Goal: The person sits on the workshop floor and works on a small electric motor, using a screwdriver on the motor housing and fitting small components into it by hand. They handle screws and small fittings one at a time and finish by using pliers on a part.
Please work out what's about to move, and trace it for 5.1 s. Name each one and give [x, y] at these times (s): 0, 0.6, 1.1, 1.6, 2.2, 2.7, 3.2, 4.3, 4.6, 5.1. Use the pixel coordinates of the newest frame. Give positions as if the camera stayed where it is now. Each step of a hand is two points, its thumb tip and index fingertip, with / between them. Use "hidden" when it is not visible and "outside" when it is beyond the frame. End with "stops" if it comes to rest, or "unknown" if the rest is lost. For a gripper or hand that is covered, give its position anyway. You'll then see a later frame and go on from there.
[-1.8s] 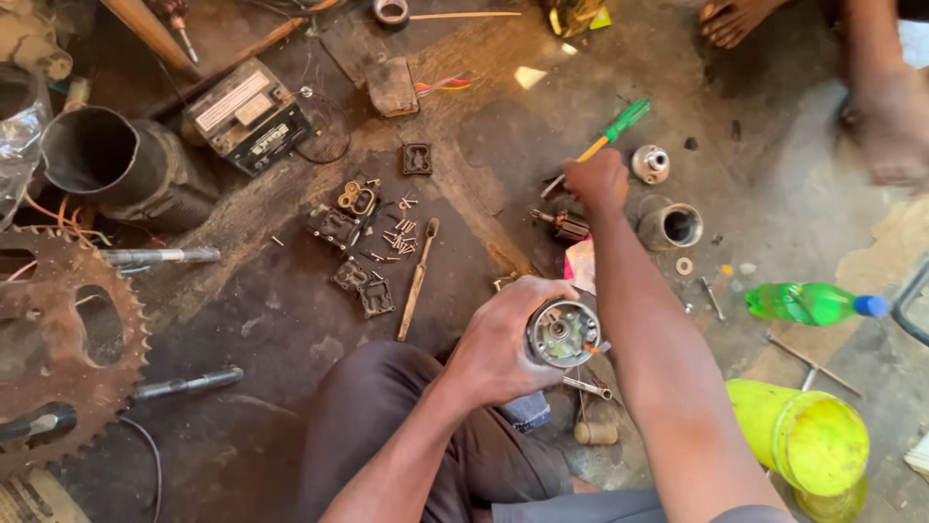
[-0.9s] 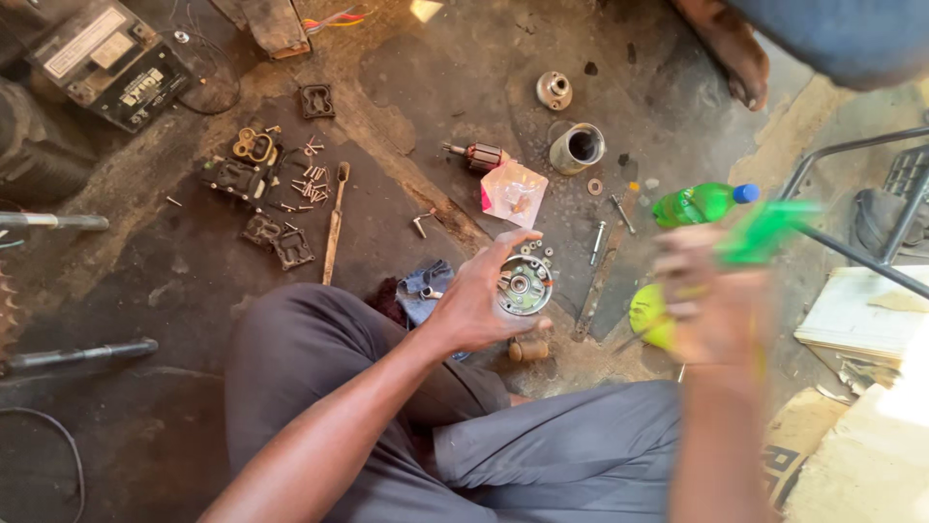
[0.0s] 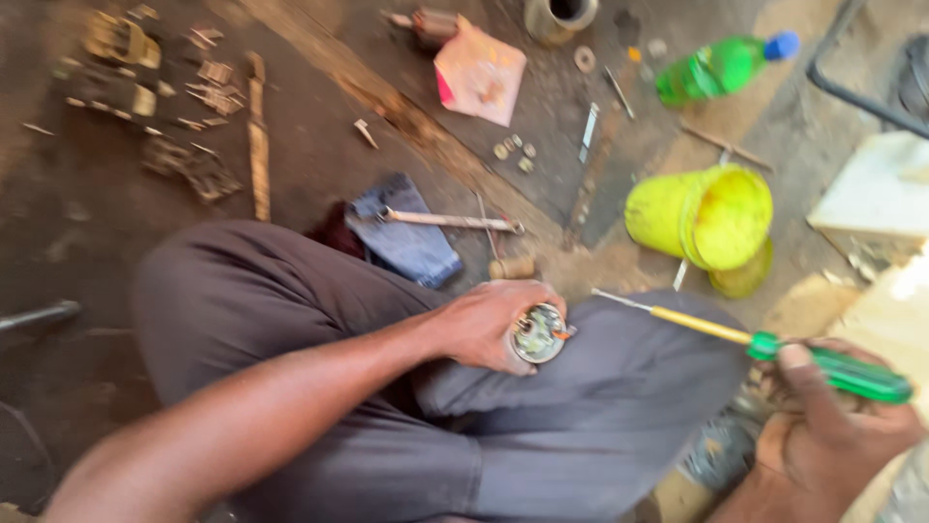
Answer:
round metal motor housing: [537, 333] [533, 331] [535, 333] [538, 337] [532, 359] [531, 365] [520, 364] [512, 417] stops
green-handled screwdriver: [752, 341] [659, 401] [661, 404] [666, 410] [672, 423] [681, 408] [670, 393] [665, 504] [655, 502] [647, 492]
left hand: [531, 375]/[559, 320] [529, 382]/[553, 314] [528, 380]/[554, 311] [530, 383]/[555, 313] [524, 383]/[541, 329] [515, 371]/[540, 333] [508, 375]/[528, 336] [500, 436]/[529, 386] [497, 435]/[527, 384] [496, 421]/[523, 378]
right hand: [790, 359]/[811, 361] [680, 443]/[686, 408] [686, 447]/[688, 407] [695, 455]/[696, 414] [706, 439]/[688, 427] [704, 423]/[699, 409] [718, 435]/[683, 378] outside/[679, 515] outside/[663, 511] outside/[659, 487]

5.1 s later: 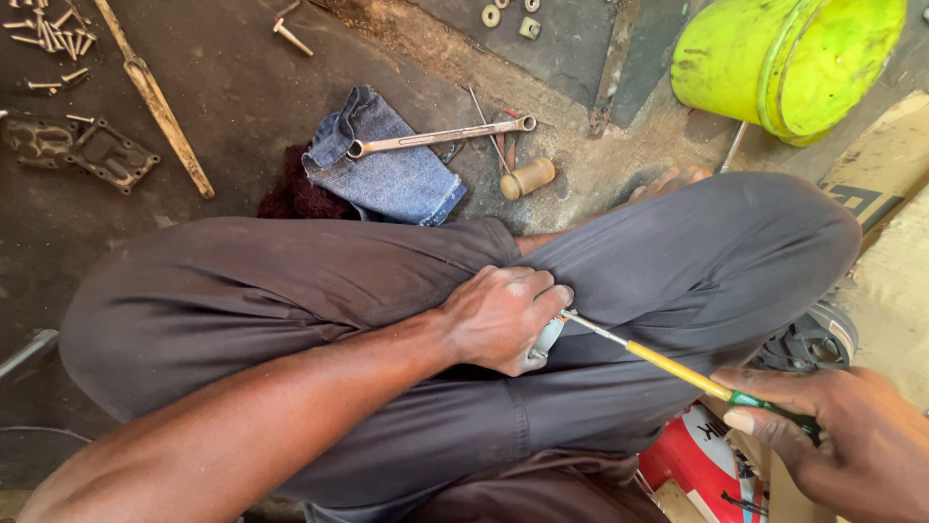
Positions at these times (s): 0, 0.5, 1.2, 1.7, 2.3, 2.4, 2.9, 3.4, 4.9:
round metal motor housing: [547, 334] [548, 330] [558, 307] [559, 304] [562, 293] [568, 284] [580, 282] stops
green-handled screwdriver: [703, 382] [706, 363] [718, 357] [724, 347] [726, 327] [720, 316] [771, 304] [779, 296] [771, 301]
left hand: [537, 342]/[560, 296] [539, 351]/[566, 301] [549, 328]/[577, 284] [549, 331]/[578, 286] [559, 330]/[582, 278] [566, 325]/[583, 268] [577, 326]/[592, 264] [580, 326]/[595, 260] [590, 328]/[607, 254]
right hand: [740, 418]/[714, 374] [772, 419]/[721, 341] [747, 374]/[750, 338] [757, 388]/[750, 326] [759, 375]/[776, 339] [753, 350]/[796, 340] [748, 320]/[769, 293] [728, 306]/[750, 293] [711, 304]/[736, 278]

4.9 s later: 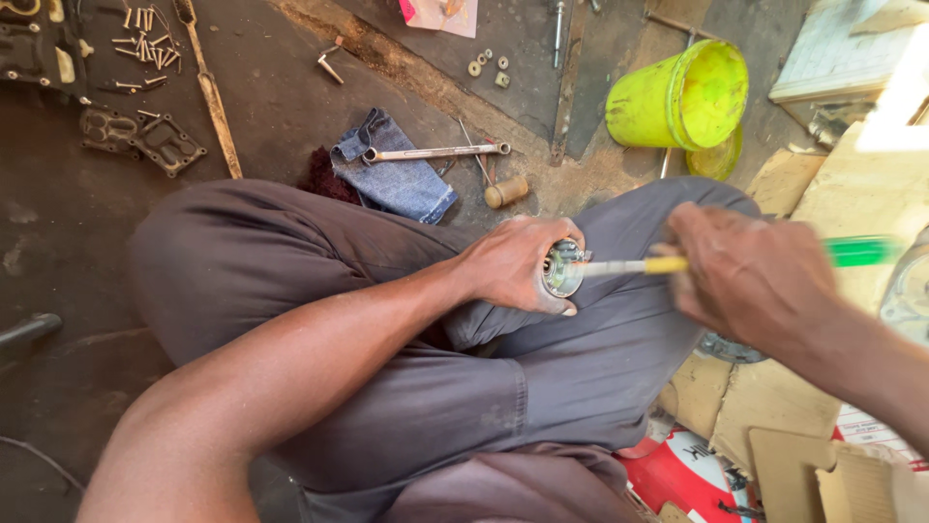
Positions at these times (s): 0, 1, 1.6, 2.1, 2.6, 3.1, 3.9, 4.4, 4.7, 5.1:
round metal motor housing: [562, 269] [584, 231] [580, 232] [579, 230] [578, 232] [580, 233] [580, 229] [582, 233] [579, 232] [589, 216]
green-handled screwdriver: [711, 261] [655, 251] [648, 251] [652, 250] [651, 252] [648, 252] [654, 245] [659, 231] [643, 237] [654, 249]
left hand: [572, 314]/[578, 248] [601, 275]/[602, 192] [596, 276]/[597, 190] [592, 272]/[593, 190] [589, 269]/[594, 189] [594, 267]/[598, 187] [592, 268]/[598, 181] [590, 260]/[596, 184] [582, 236]/[591, 180] [575, 219]/[596, 172]
right hand: [667, 274]/[681, 247] [617, 220]/[622, 195] [613, 224]/[607, 196] [605, 225]/[609, 197] [601, 226]/[612, 196] [608, 221]/[615, 199] [610, 214]/[616, 192] [628, 211]/[616, 195] [612, 209]/[615, 192] [620, 204]/[624, 186]

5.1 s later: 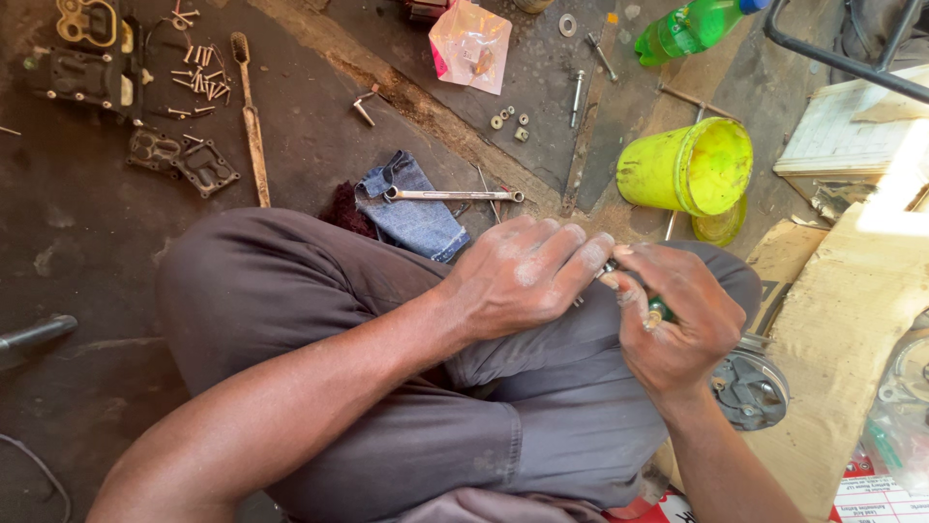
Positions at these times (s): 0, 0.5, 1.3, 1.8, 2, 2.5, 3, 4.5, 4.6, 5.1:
round metal motor housing: [592, 276] [588, 284] [569, 223] [543, 109] [531, 103] [494, 84] [442, 58] [458, 135] [458, 134] [459, 119]
green-handled screwdriver: [653, 314] [639, 324] [693, 245] [672, 163] [688, 157] [699, 161] [583, 231] [561, 183] stops
small metal fitting: hidden hidden [629, 196] [591, 124] [596, 115] [612, 112] [545, 152] [490, 94] hidden hidden
left hand: [579, 277]/[602, 236] [579, 280]/[597, 234] [567, 250]/[566, 181] [450, 124]/[456, 66] [477, 77]/[492, 50] [470, 15]/outside [429, 84]/[347, 26] [438, 175]/[428, 112] [439, 181]/[422, 117] [467, 102]/[411, 59]
right hand: [623, 267]/[628, 251] [606, 269]/[619, 263] [634, 205]/[638, 197] [600, 132]/[597, 128] [605, 127]/[601, 122] [619, 121]/[613, 119] [550, 147]/[558, 153] [485, 112]/[478, 100] [481, 114]/[468, 107] [502, 86]/[506, 65]

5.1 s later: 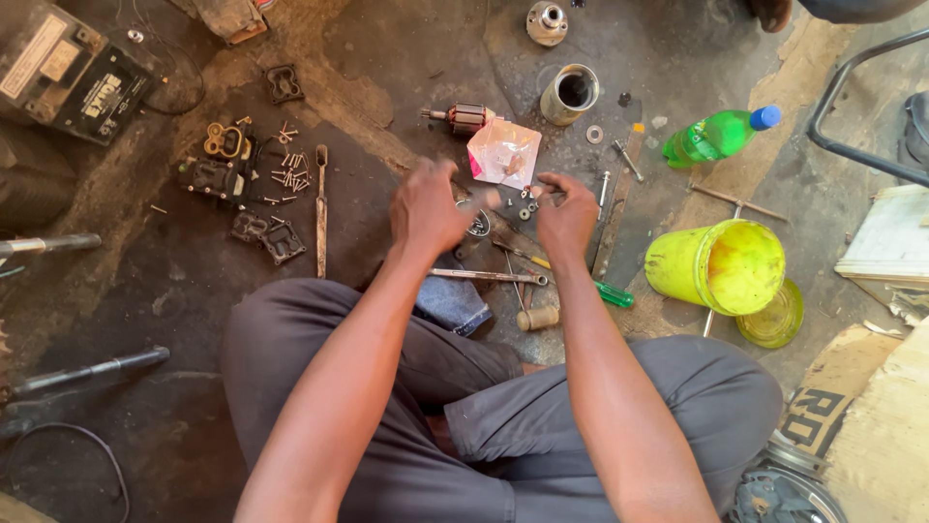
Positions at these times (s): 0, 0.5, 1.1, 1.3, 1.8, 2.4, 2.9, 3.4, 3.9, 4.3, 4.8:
pink and white plastic packet: [504, 153] [520, 158] [526, 227] [488, 206] [510, 204] [531, 215] [531, 232] [553, 234] [500, 203] [542, 231] [537, 201]
wooden-handled awl: [537, 317] [537, 317] [537, 317] [529, 311] [595, 282] [550, 258] [546, 281] [547, 290] [538, 315] [562, 317] [562, 317]
left hand: [498, 200]/[455, 164] [498, 157]/[490, 145] [517, 197]/[515, 198] [475, 171]/[474, 177] [495, 174]/[495, 168] [523, 191]/[528, 180] [556, 231]/[536, 222] [538, 233]/[536, 217] [498, 185]/[499, 170] [546, 220]/[547, 203] [545, 179]/[545, 185]
right hand: [535, 184]/[539, 168] [556, 169]/[578, 142] [548, 239]/[555, 239] [515, 318]/[551, 300] [579, 284]/[580, 266] [551, 244]/[548, 219] [553, 239]/[549, 234] [629, 223]/[624, 237] [513, 277]/[532, 282] [544, 264]/[542, 233] [538, 238]/[530, 226]

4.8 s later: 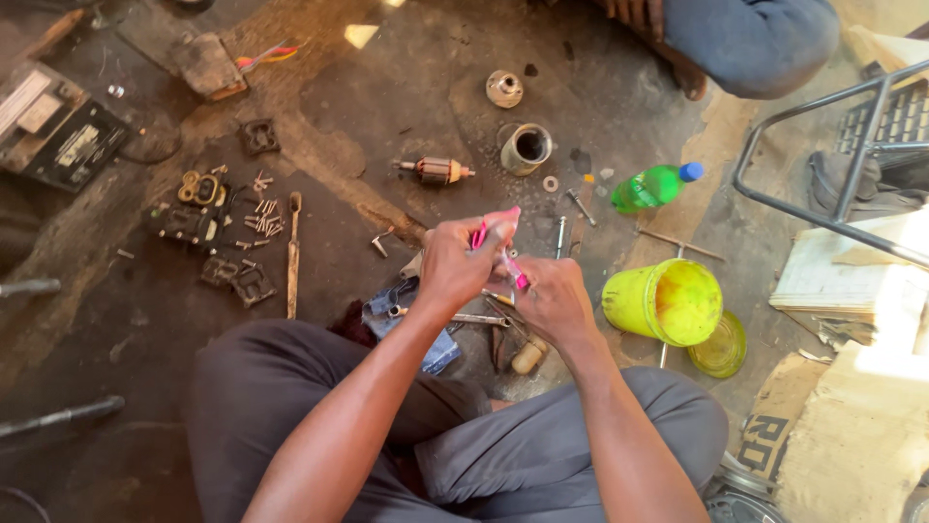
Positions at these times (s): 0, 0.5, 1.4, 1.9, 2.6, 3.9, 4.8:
pink and white plastic packet: [499, 247] [496, 242] [519, 247] [506, 229] [500, 218] [535, 218] [517, 242]
left hand: [505, 228]/[506, 233] [492, 203]/[505, 202] [519, 252]/[519, 245] [510, 233]/[511, 238] [504, 220]/[504, 227] [508, 234]/[505, 220] [500, 245]/[503, 226]
right hand: [501, 281]/[494, 270] [526, 270]/[515, 255] [522, 267]/[535, 270] [520, 271]/[513, 270] [519, 285]/[515, 283] [525, 260]/[530, 236] [544, 247]/[522, 227]

